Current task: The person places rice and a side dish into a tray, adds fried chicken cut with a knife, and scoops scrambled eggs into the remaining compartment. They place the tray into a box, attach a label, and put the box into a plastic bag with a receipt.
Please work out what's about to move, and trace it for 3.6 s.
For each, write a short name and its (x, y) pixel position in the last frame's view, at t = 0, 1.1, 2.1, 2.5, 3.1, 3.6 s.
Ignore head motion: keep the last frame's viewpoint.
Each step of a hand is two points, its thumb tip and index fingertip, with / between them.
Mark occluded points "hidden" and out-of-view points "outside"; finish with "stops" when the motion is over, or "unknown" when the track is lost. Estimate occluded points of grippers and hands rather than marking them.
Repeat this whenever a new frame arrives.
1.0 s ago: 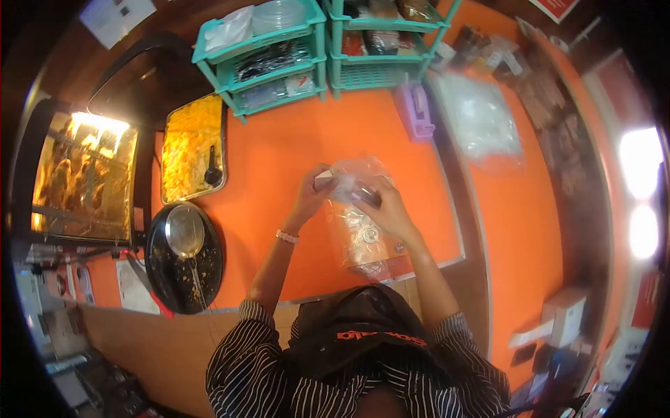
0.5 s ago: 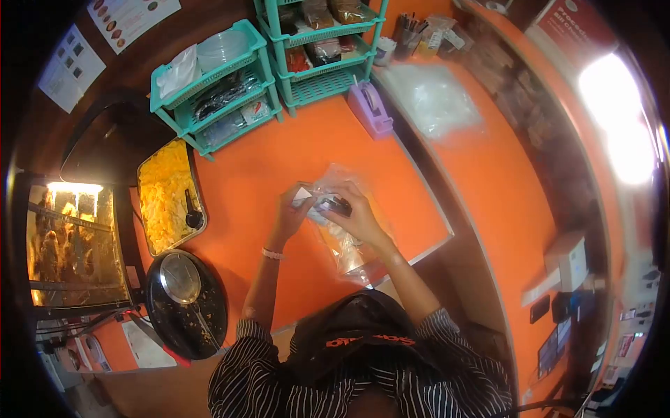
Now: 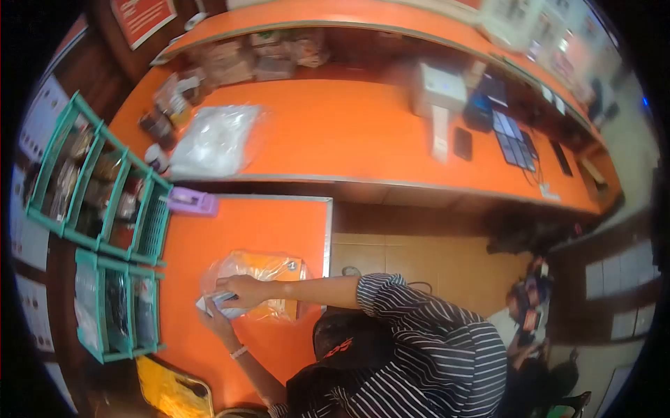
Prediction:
white paper receipt: (211, 305) (276, 240) stops
small metal stapler: (224, 298) (402, 151) stops
white printed label: hidden (444, 148) (448, 145) (382, 179) (277, 297) (285, 297)
left hand: (208, 297)/(210, 295) (438, 143)/(428, 130) (444, 137)/(440, 134) (394, 191)/(390, 187) (279, 301)/(261, 303) (250, 271)/(234, 271)
right hand: (225, 306)/(213, 294) (453, 156)/(460, 148) (456, 150)/(454, 149) (392, 181)/(390, 187) (282, 293)/(276, 285) (330, 284)/(320, 270)

